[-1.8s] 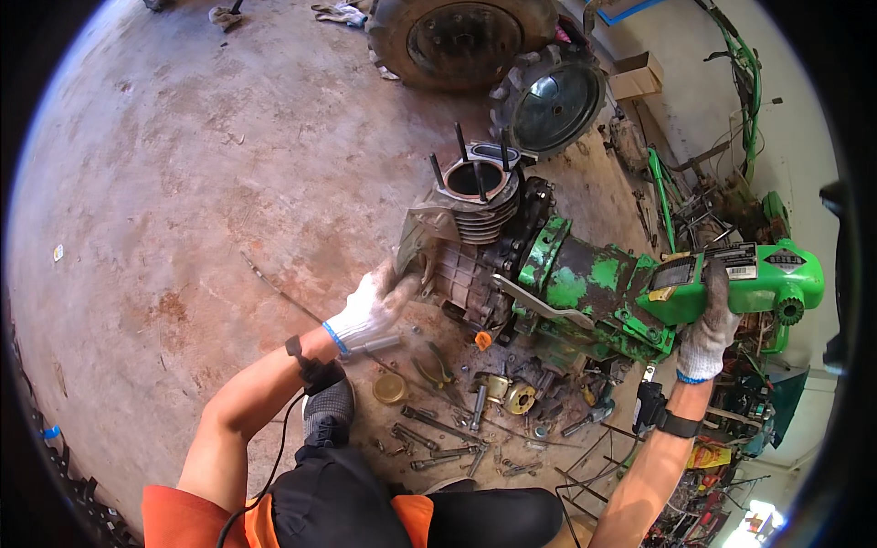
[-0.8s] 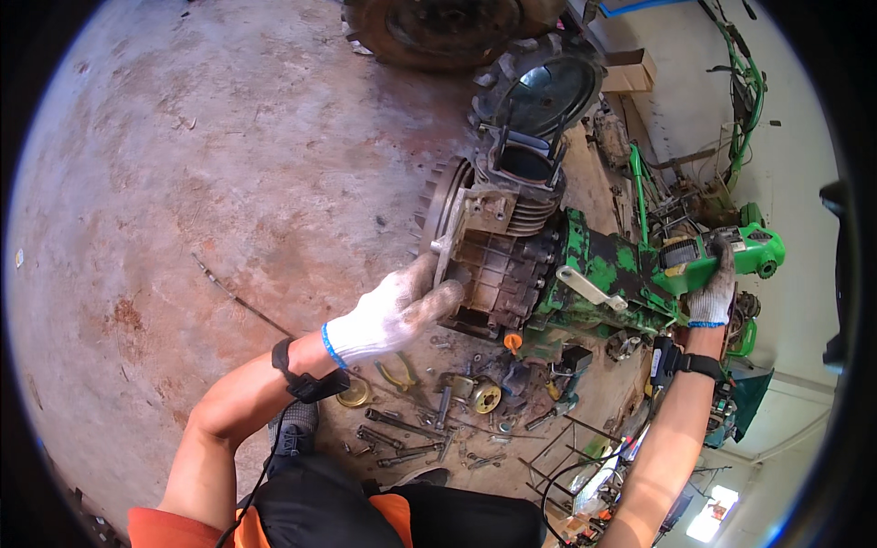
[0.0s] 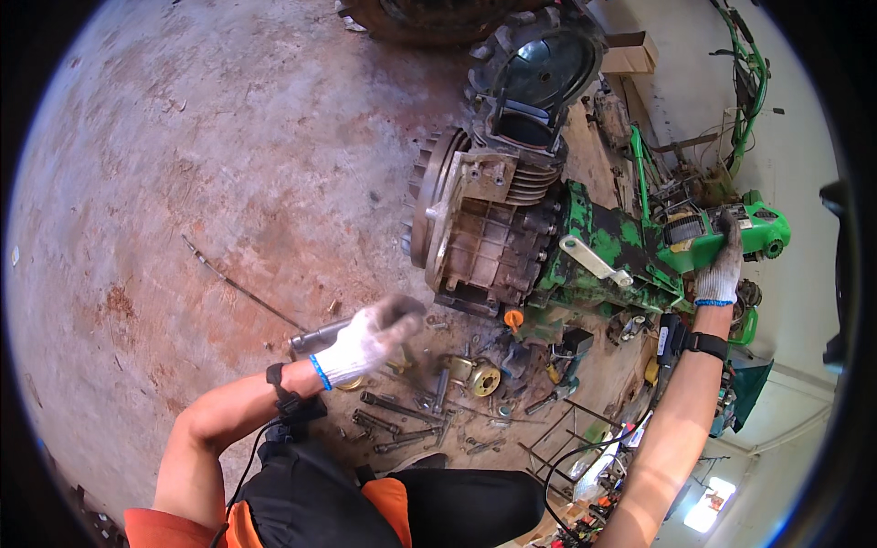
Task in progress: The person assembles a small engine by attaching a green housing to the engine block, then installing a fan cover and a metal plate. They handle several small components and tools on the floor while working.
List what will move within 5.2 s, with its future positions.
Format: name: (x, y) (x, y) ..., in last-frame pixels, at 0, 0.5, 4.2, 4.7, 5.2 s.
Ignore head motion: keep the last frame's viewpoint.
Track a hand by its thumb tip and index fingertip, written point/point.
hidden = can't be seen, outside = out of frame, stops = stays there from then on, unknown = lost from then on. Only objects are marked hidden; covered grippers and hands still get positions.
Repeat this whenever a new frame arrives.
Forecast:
engine block with green gearbox housing: (559, 244) (544, 239) (525, 227) (537, 233) (535, 235)
left hand: (416, 319)/(419, 312) (492, 319)/(491, 306) (476, 350)/(494, 303) (489, 348)/(486, 304) (429, 265)/(401, 194)
right hand: (727, 220)/(721, 207) (717, 209)/(719, 196) (688, 228)/(727, 184) (717, 212)/(718, 194) (716, 213)/(714, 192)

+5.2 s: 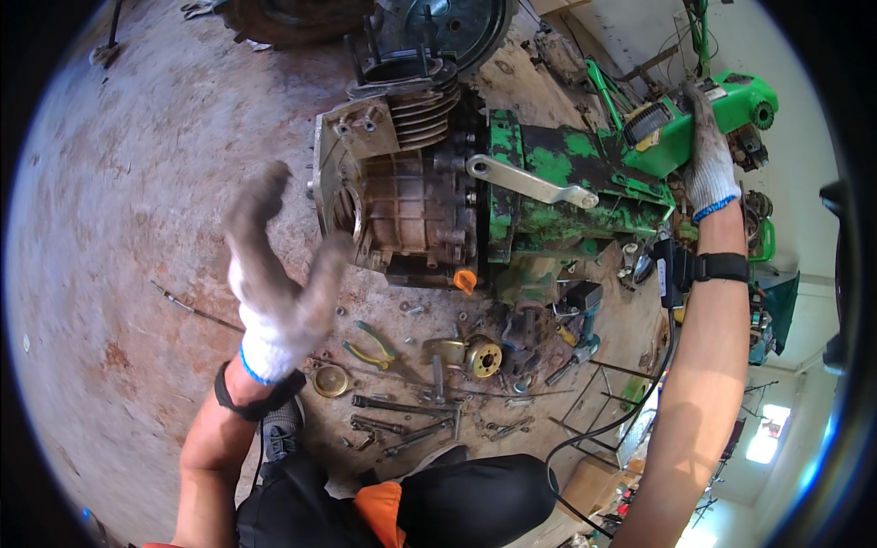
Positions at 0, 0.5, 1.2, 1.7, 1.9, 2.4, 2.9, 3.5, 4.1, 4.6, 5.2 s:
engine block with green gearbox housing: (493, 189) (487, 199) (496, 192) (485, 197) (478, 193) (457, 211) (472, 206) (477, 208) (479, 213) (518, 196) (480, 198)
left hand: (336, 241)/(276, 176) (328, 189)/(306, 145) (352, 217)/(325, 150) (338, 233)/(312, 172) (325, 249)/(300, 190) (309, 272)/(285, 211) (310, 273)/(291, 211) (321, 283)/(292, 205) (304, 216)/(313, 204) (340, 196)/(335, 196) (316, 251)/(321, 235)
right hand: (687, 106)/(677, 86) (697, 83)/(686, 81) (707, 80)/(702, 89) (704, 143)/(706, 107) (714, 186)/(715, 136) (737, 211)/(726, 185) (748, 228)/(741, 205) (756, 231)/(744, 209) (737, 211)/(733, 187) (710, 158)/(712, 138) (682, 130)/(670, 111)

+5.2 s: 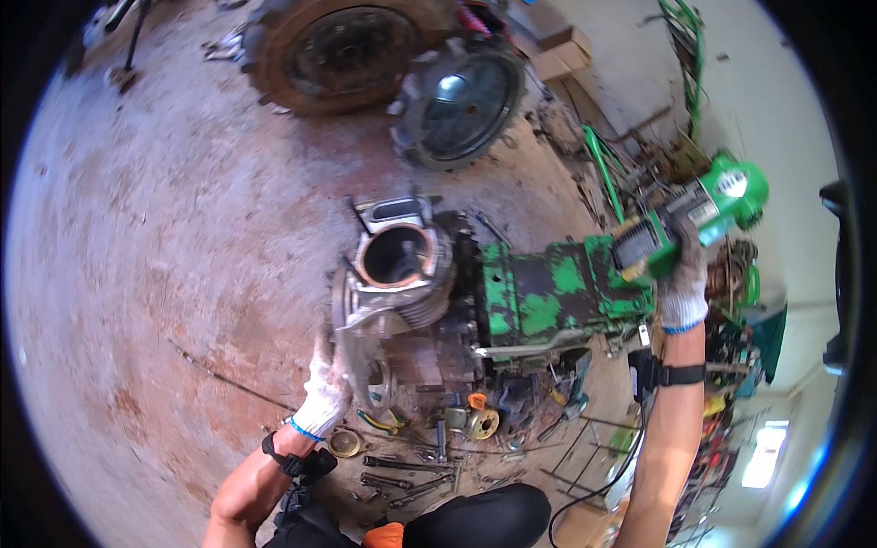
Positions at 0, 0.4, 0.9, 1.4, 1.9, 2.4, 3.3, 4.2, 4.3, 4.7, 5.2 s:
engine block with green gearbox housing: (491, 304) (467, 304) (491, 290) (487, 268) (501, 276) (498, 278) (497, 275) (499, 271) (498, 267) (480, 273) (491, 299)
left hand: (338, 339)/(339, 317) (290, 336)/(314, 326) (307, 313)/(317, 301) (305, 294)/(314, 284) (364, 292)/(349, 278) (342, 242)/(356, 247) (360, 309)/(330, 251) (363, 297)/(341, 240) (356, 283)/(340, 227) (331, 220)/(340, 185) (356, 206)/(374, 161)
right hand: (679, 228)/(670, 207) (651, 236)/(645, 203) (657, 156)/(640, 154) (627, 156)/(627, 127) (613, 175)/(628, 176) (608, 189)/(638, 199) (640, 278)/(649, 252) (608, 265)/(618, 264) (609, 270)/(618, 271) (582, 319)/(616, 303) (564, 379)/(593, 359)

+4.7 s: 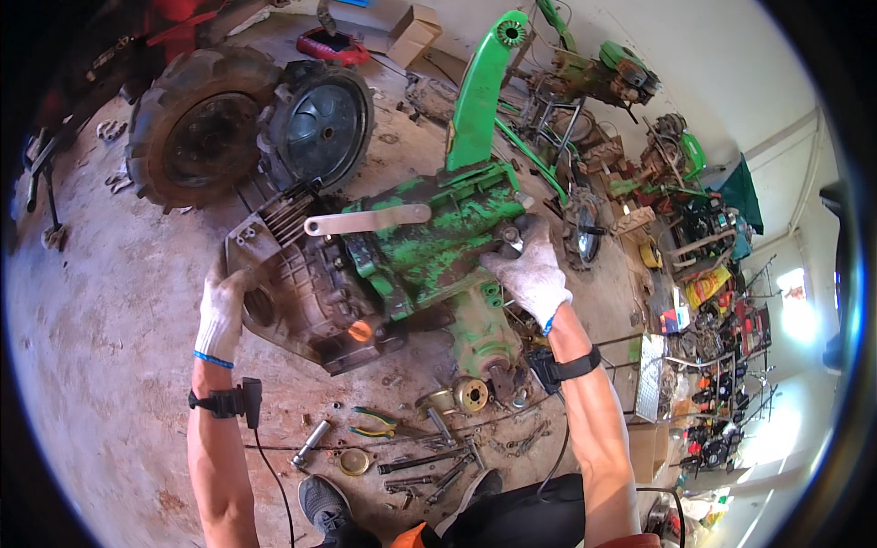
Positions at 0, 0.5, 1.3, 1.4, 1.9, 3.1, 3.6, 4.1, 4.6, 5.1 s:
engine block with green gearbox housing: (370, 260) (386, 276) (376, 268) (370, 267) (349, 262) (340, 248) (339, 253) (271, 249) (325, 249) (332, 243)
left hand: (244, 274)/(242, 245) (253, 255)/(257, 215) (214, 239)/(196, 234) (209, 239)/(190, 237) (195, 237)/(184, 244) (187, 231)/(178, 233) (187, 228)/(180, 238) stops
right hand: (489, 257)/(518, 227) (499, 317)/(520, 287) (479, 326)/(476, 319) (473, 325)/(474, 316) (447, 320)/(459, 321) (468, 312)/(468, 315) (479, 329)/(481, 306) (465, 354)/(476, 353) (407, 346)/(453, 305) (424, 325)/(440, 299)

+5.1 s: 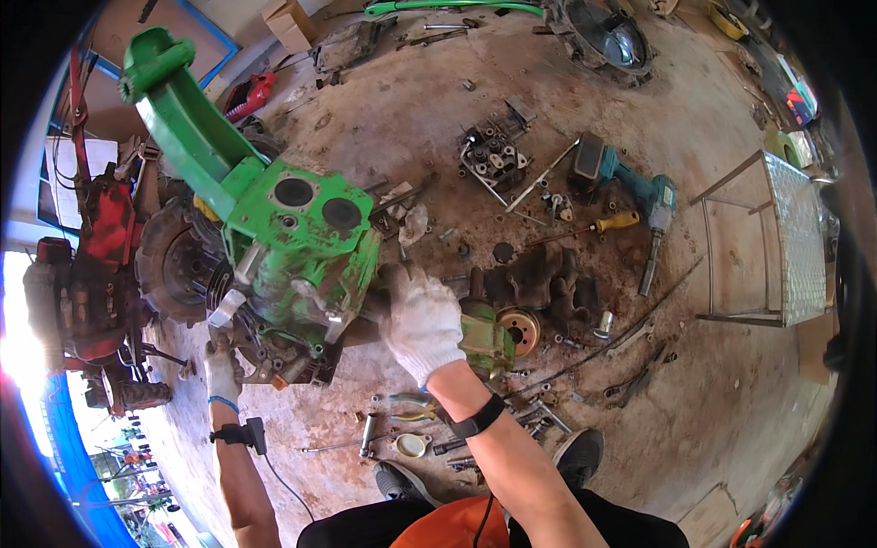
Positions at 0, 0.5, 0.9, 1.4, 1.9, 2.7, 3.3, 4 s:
engine block with green gearbox housing: (288, 281) (300, 274) (302, 271) (308, 287) (308, 286) (329, 239) (328, 236) (317, 234)
left hand: (220, 330)/(222, 339) (225, 317)/(224, 316) (225, 314)/(225, 301) (225, 345)/(223, 333) (228, 354)/(224, 337) (236, 302)/(232, 288) (232, 286)/(232, 276) (293, 337)/(292, 321)
right hand: (384, 314)/(396, 271) (395, 311)/(419, 261) (408, 307)/(439, 225) (443, 306)/(470, 211) (457, 294)/(474, 213) (485, 256)/(504, 218) (488, 249)/(493, 205) (477, 263)/(464, 184)

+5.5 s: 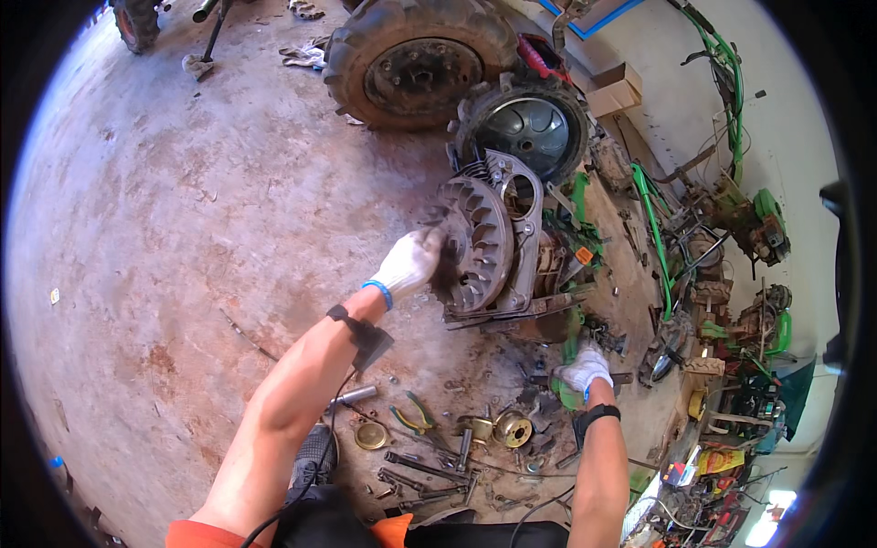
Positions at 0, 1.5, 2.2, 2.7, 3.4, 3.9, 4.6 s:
engine block with green gearbox housing: (537, 249) (527, 239) (526, 253) (523, 249) (517, 249) (521, 251) (511, 250)
left hand: (440, 234)/(438, 246) (479, 307)/(455, 293) (437, 200)/(441, 181) (417, 200)/(432, 175) (401, 277)/(399, 255) (442, 299)/(417, 226) (429, 285)/(429, 220)
right hand: (555, 372)/(586, 331) (561, 372)/(592, 332) (555, 369)/(586, 330) (550, 367)/(582, 326) (551, 360)/(572, 334) (544, 361)/(567, 340) (542, 365)/(576, 331)

